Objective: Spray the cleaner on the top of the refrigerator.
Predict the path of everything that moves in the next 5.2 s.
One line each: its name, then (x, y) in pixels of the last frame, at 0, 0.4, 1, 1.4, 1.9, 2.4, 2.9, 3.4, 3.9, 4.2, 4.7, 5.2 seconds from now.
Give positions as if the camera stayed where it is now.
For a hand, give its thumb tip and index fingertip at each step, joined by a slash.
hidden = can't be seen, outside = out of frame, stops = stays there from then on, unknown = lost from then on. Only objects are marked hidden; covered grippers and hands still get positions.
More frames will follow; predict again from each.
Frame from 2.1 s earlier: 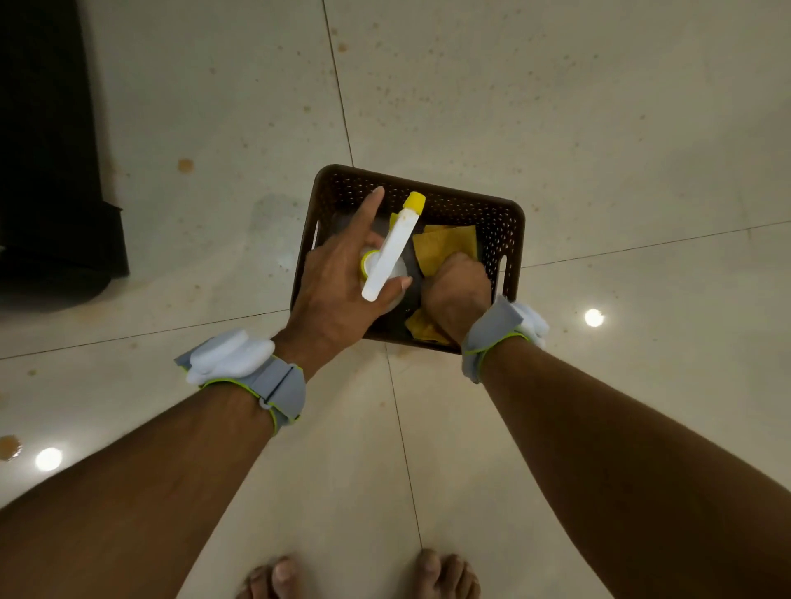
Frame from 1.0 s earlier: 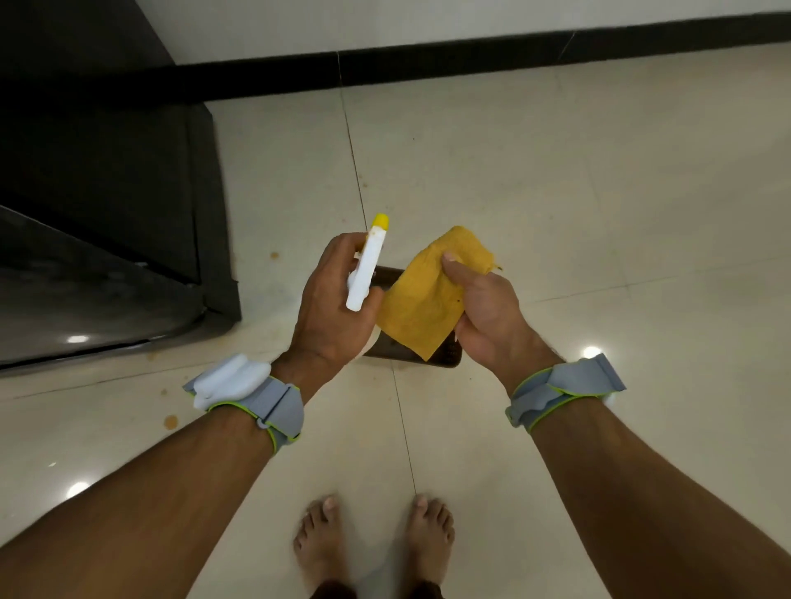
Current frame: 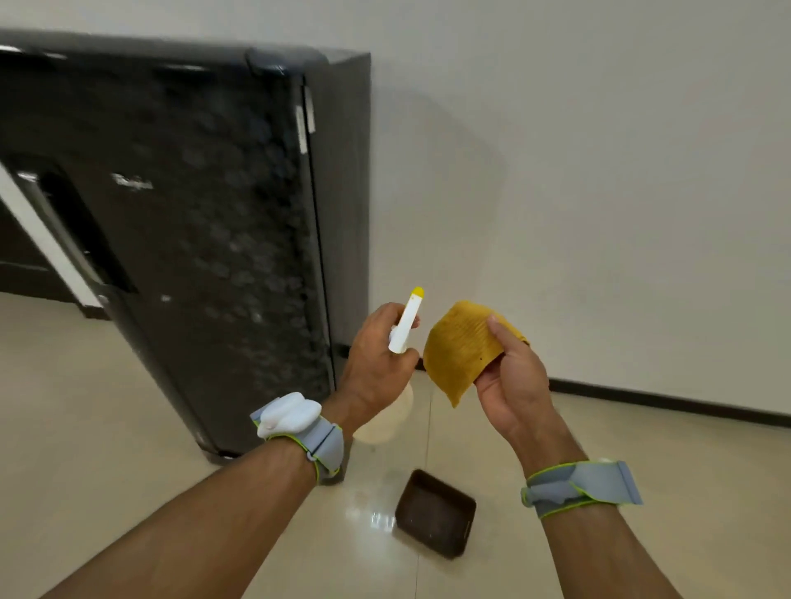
white spray bottle with yellow nozzle: (391, 368) (278, 311) (39, 209) (94, 167) (70, 151) outside outside outside outside outside outside outside
yellow cloth: (465, 347) (399, 264) (244, 149) (261, 66) (205, 6) outside outside outside outside outside outside outside
left hand: (408, 355)/(418, 327) (310, 261)/(311, 230) (86, 146)/(77, 111) (129, 114)/(134, 102) (96, 98)/(106, 85) outside outside outside outside outside outside outside
right hand: (489, 321)/(476, 316) (427, 218)/(424, 225) (250, 113)/(275, 110) (268, 24)/(276, 19) outside outside outside outside outside outside outside outside

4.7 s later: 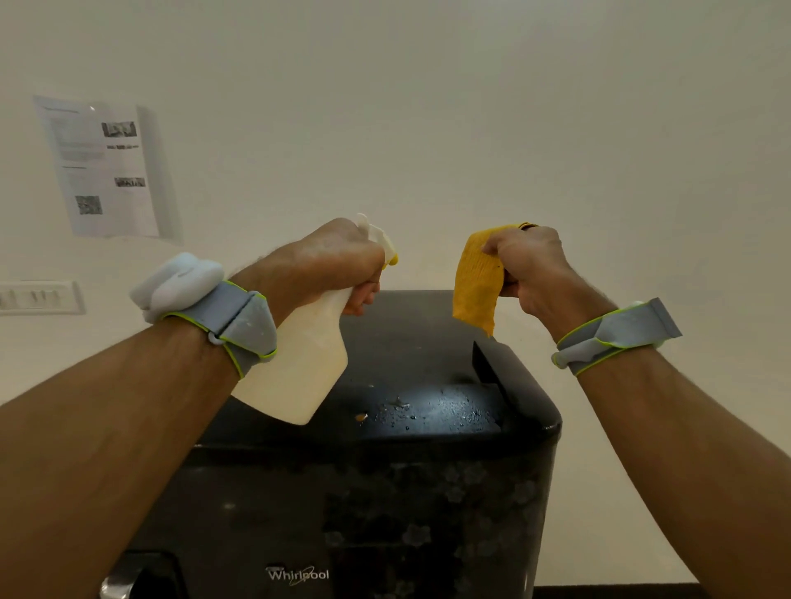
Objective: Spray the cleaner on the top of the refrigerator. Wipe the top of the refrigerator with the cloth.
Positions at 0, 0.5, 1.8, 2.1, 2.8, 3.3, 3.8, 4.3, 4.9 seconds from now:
white spray bottle with yellow nozzle: (315, 324) (294, 300) (77, 327) (128, 291) (169, 306) (159, 308) stops
yellow cloth: (481, 277) (458, 277) (365, 279) (369, 285) (366, 311) (220, 361) (139, 460) (99, 441) (146, 398)
left hand: (355, 283)/(370, 293) (338, 262)/(344, 274) (139, 277)/(151, 282) (144, 250)/(175, 226) (187, 273)/(184, 253) (62, 323)/(97, 324) (6, 376)/(83, 367) outside/(73, 351) (10, 381)/(90, 362)
right hand: (488, 245)/(497, 238) (462, 251)/(468, 246) (364, 249)/(371, 243) (366, 253)/(374, 247) (359, 273)/(372, 267) (186, 378)/(209, 420) (115, 520)/(106, 445) (58, 489)/(71, 427) (106, 401)/(128, 380)

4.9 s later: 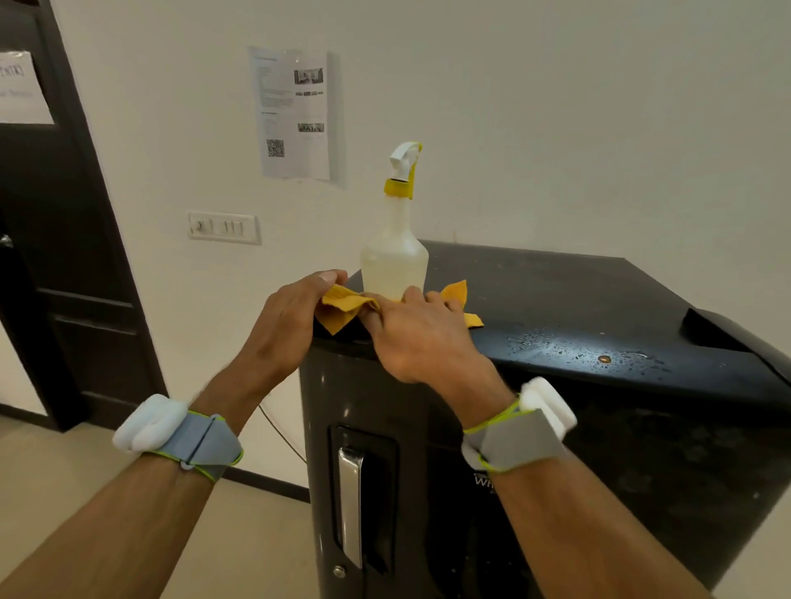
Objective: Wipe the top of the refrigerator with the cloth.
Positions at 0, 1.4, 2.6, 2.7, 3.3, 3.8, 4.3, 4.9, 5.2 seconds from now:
yellow cloth: (393, 309) (465, 346) (444, 332) (451, 329) (356, 307) (389, 322) (548, 362) (550, 357) (599, 381)
left hand: (321, 275)/(347, 272) (378, 313)/(406, 302) (384, 320)/(396, 297) (384, 320)/(397, 293) (310, 273)/(347, 271) (366, 275)/(397, 276) (464, 321)/(473, 297) (467, 340)/(470, 307) (469, 341)/(471, 308)
right hand: (372, 305)/(374, 292) (433, 359)/(441, 350) (401, 334)/(417, 324) (422, 338)/(446, 323) (306, 340)/(312, 311) (353, 360)/(341, 323) (530, 358)/(543, 330) (518, 348)/(521, 326) (590, 322)/(586, 333)

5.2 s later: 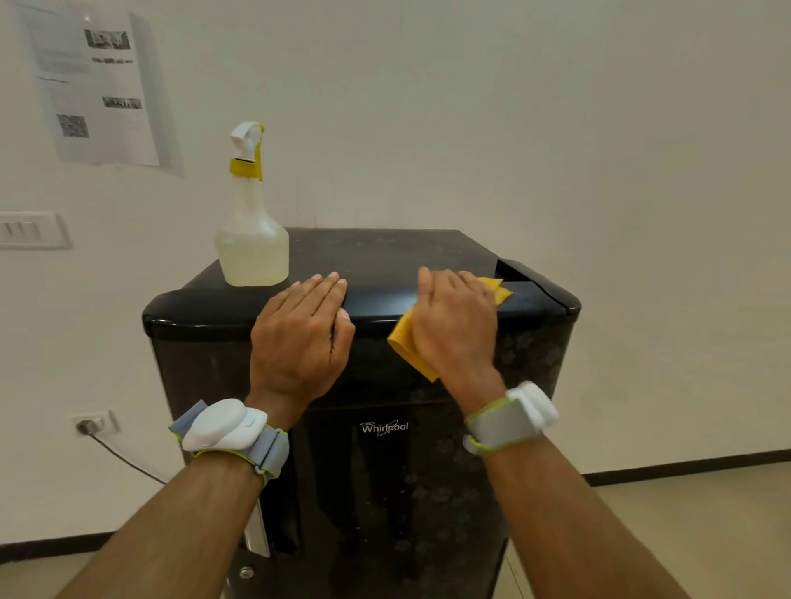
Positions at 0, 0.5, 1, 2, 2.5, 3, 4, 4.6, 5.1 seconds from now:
yellow cloth: (442, 321) (398, 321) (369, 312) (469, 330) (519, 328) (508, 315) (476, 310) (525, 319) (507, 281)
left hand: (337, 307)/(336, 280) (338, 307)/(334, 280) (334, 307)/(333, 279) (332, 307)/(329, 278) (414, 314)/(407, 279) (457, 318)/(449, 289) (461, 314)/(450, 285) stops
right hand: (429, 276)/(429, 287) (384, 281)/(388, 289) (345, 276)/(357, 290) (456, 320)/(463, 293) (518, 301)/(518, 289) (511, 278)/(518, 287) (473, 276)/(476, 292) (521, 285)/(500, 286) (505, 266)/(512, 283)

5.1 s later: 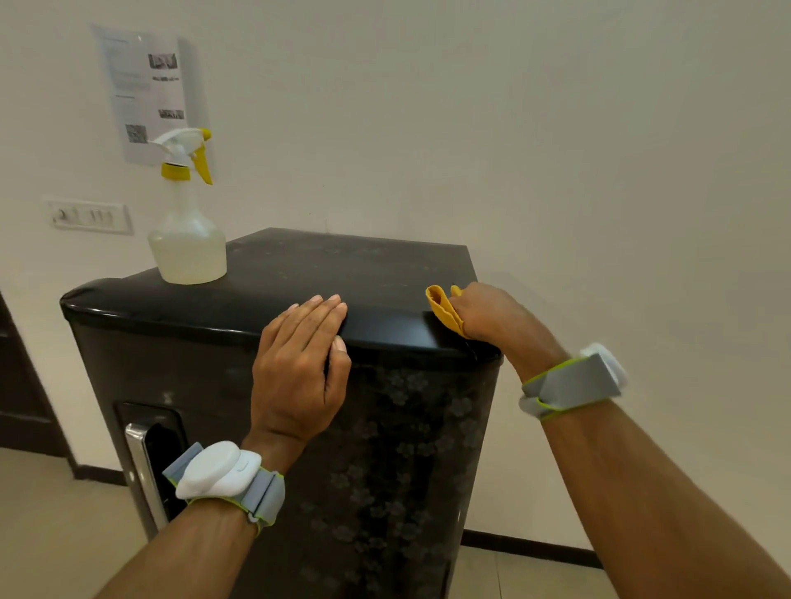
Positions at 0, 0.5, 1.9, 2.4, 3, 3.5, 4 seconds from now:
yellow cloth: (447, 310) (449, 302) (378, 281) (337, 289) (387, 296) (417, 292) (392, 271)
left hand: (335, 334)/(338, 302) (336, 334)/(339, 301) (335, 334)/(339, 303) (332, 334)/(337, 301) (334, 334)/(340, 304) (386, 293)/(368, 319) (392, 297)/(392, 291)
right hand: (439, 292)/(461, 312) (454, 286)/(461, 301) (386, 292)/(362, 289) (390, 308)/(355, 308) (432, 306)/(390, 307) (415, 289)/(404, 293) (409, 288)/(385, 284)

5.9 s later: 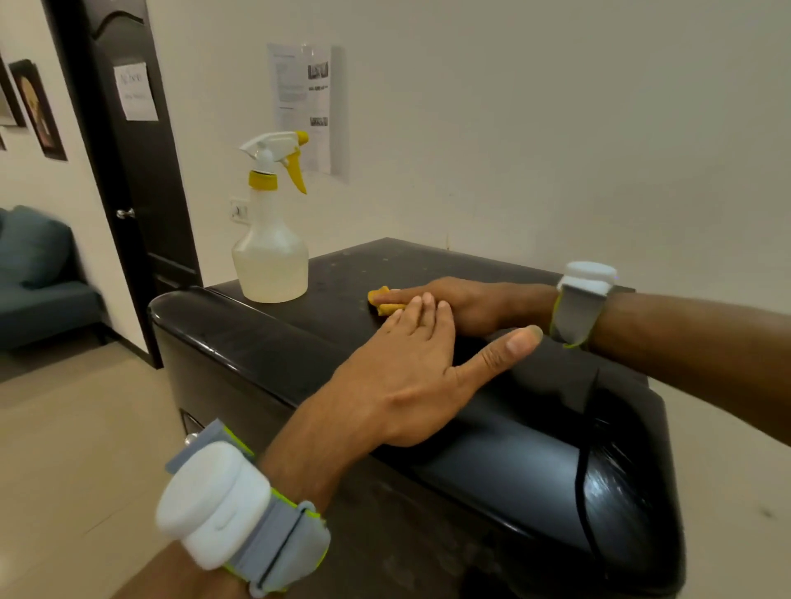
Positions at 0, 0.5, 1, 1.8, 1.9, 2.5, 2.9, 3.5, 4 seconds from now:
yellow cloth: (387, 301) (412, 312) (441, 325) (573, 329) (549, 319) (576, 343) (565, 343) (599, 326) (606, 328)

